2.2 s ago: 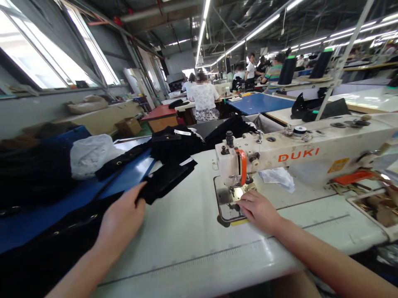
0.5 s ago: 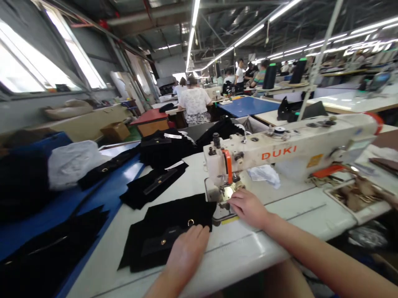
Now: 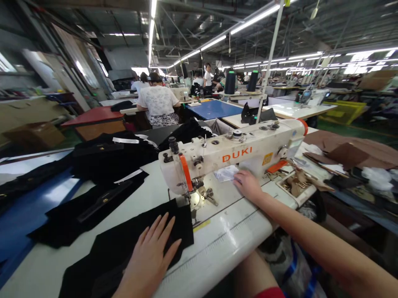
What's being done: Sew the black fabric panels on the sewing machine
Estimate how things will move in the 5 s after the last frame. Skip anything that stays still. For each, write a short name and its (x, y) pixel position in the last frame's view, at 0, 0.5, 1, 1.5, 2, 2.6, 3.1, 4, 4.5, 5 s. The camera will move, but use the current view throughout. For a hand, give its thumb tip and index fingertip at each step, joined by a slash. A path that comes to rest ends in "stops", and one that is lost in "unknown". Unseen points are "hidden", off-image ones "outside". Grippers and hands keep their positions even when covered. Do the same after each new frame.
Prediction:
black fabric panel with zipper: (127, 252) (131, 251) (128, 265) (124, 260) (127, 255) (129, 255) (132, 253) (139, 242) (139, 243) (139, 239)
white label strip: hidden (228, 176) (196, 223) (174, 219) (181, 214) (182, 212) hidden hidden hidden hidden
left hand: (177, 241)/(176, 217) (179, 238)/(177, 217) (188, 239)/(198, 222) (168, 224)/(174, 223) (179, 217)/(185, 217) (179, 220)/(189, 215) (186, 226)/(190, 213) (189, 218)/(193, 205) (189, 218)/(193, 205) (188, 213)/(191, 202)
right hand: (235, 179)/(233, 180) (235, 176)/(233, 178) (194, 228)/(194, 234) (192, 246)/(186, 239) (193, 242)/(187, 236) (193, 242)/(187, 234) (192, 217)/(191, 216) (194, 208)/(195, 209) stops

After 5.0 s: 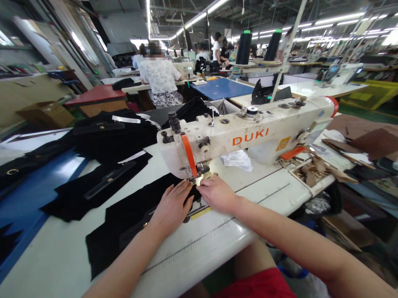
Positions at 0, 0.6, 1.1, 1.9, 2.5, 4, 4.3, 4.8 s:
black fabric panel with zipper: (142, 221) (120, 259) (70, 201) (95, 185) stops
black fabric panel with zipper: outside outside outside hidden hidden (127, 244) (124, 260) (123, 264)
white label strip: hidden (179, 203) (126, 161) (128, 156) stops
white label strip: hidden hidden hidden hidden hidden (234, 162) (219, 177) (179, 211)
left hand: (192, 197)/(195, 186) (180, 227)/(178, 200) (19, 237)/(39, 204) outside unknown
right hand: (200, 192)/(200, 194) (202, 195)/(200, 198) (201, 197)/(198, 201) (202, 200)/(198, 203) (202, 199)/(200, 203) (243, 163)/(243, 168) (231, 179)/(230, 182) (198, 212)/(193, 212)

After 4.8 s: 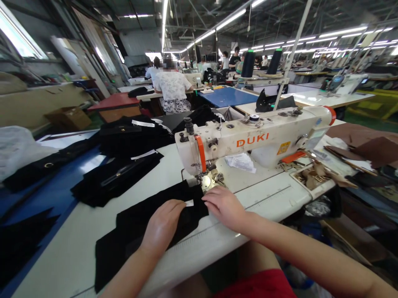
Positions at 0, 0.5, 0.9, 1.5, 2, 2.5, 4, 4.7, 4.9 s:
black fabric panel with zipper: (149, 230) (146, 223) (146, 221) (146, 223) (147, 222) (148, 223) (157, 210) (143, 230) (133, 242)
white label strip: (187, 204) (186, 198) (192, 196) (194, 195) (194, 194) (182, 197) (186, 188) (188, 197) (176, 207)
left hand: (180, 210)/(188, 207) (180, 202)/(187, 200) (187, 200)/(194, 200) (191, 200)/(196, 200) (191, 200)/(196, 199) (195, 209)/(198, 195) (199, 196)/(202, 185) (191, 212)/(190, 192) (159, 255)/(163, 222)
right hand: (204, 205)/(199, 206) (202, 215)/(198, 213) (203, 215)/(198, 213) (203, 216)/(198, 213) (201, 204)/(199, 203) (202, 199)/(202, 200) (205, 190)/(205, 192) (207, 191)/(206, 194) (206, 193)/(205, 196)

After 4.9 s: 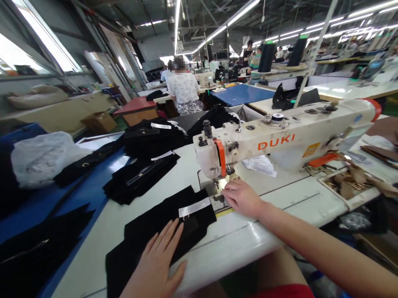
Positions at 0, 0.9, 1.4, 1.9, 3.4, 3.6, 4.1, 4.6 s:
black fabric panel with zipper: (159, 240) (138, 177) stops
black fabric panel with zipper: (40, 248) (40, 248) outside outside hidden (176, 213) (172, 213) (171, 215)
white label strip: (195, 207) (161, 155) stops
left hand: (181, 253)/(184, 222) (133, 199)/(130, 185) (37, 241)/(34, 254) outside unknown
right hand: (225, 195)/(223, 198) (226, 197)/(222, 199) (226, 198)/(222, 200) (226, 196)/(222, 200) (238, 194)/(233, 194) (263, 170)/(257, 168) (261, 171)/(260, 172) (261, 171)/(260, 173)

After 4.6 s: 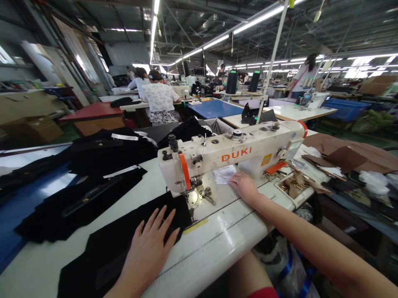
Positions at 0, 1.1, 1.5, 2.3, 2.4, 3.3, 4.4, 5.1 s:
black fabric panel with zipper: (126, 247) (126, 253) (126, 248) (128, 250) (128, 249) (129, 251) (135, 242) (136, 240)
white label strip: (225, 178) (170, 220) (173, 215) (177, 211) (179, 210) (177, 210) (172, 208) (171, 207)
left hand: (174, 230)/(174, 211) (160, 227)/(169, 220) (155, 224)/(170, 215) (176, 216)/(183, 215) (177, 215)/(184, 215) (180, 217)/(184, 214) (186, 215)/(188, 205) (186, 214)/(189, 204)
right hand: (230, 182)/(230, 185) (192, 215)/(186, 216) (190, 235)/(185, 230) (192, 235)/(186, 230) (191, 235)/(186, 230) (189, 217)/(187, 214) (191, 209)/(191, 211) (193, 209)/(192, 210)

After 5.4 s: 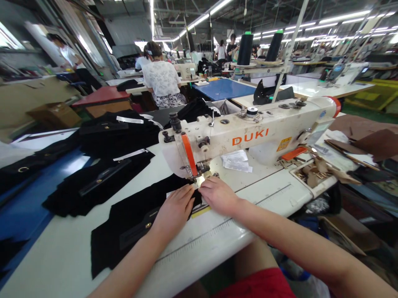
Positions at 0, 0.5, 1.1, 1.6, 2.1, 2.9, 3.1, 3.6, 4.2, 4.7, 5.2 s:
black fabric panel with zipper: (144, 221) (146, 221) (143, 217) (98, 271) (89, 182) (89, 186) stops
black fabric panel with zipper: outside outside outside outside outside hidden hidden (122, 246) (121, 247) (129, 240) (130, 237)
white label strip: (179, 190) (179, 191) (178, 188) (159, 221) (134, 155) (143, 148) stops
left hand: (194, 199)/(196, 190) (193, 198)/(197, 189) (191, 197)/(194, 188) (125, 273)/(140, 239) (110, 182)/(95, 172) outside outside (182, 213)/(183, 210) (183, 211)/(180, 194) stops
right hand: (201, 194)/(201, 196) (201, 194)/(200, 195) (202, 193)/(203, 196) (202, 196)/(199, 199) (203, 197)/(199, 200) (203, 199)/(200, 202) (203, 199)/(199, 202) (202, 195)/(201, 199) (236, 170)/(230, 170) (241, 169)/(241, 172) (245, 171)/(245, 175)

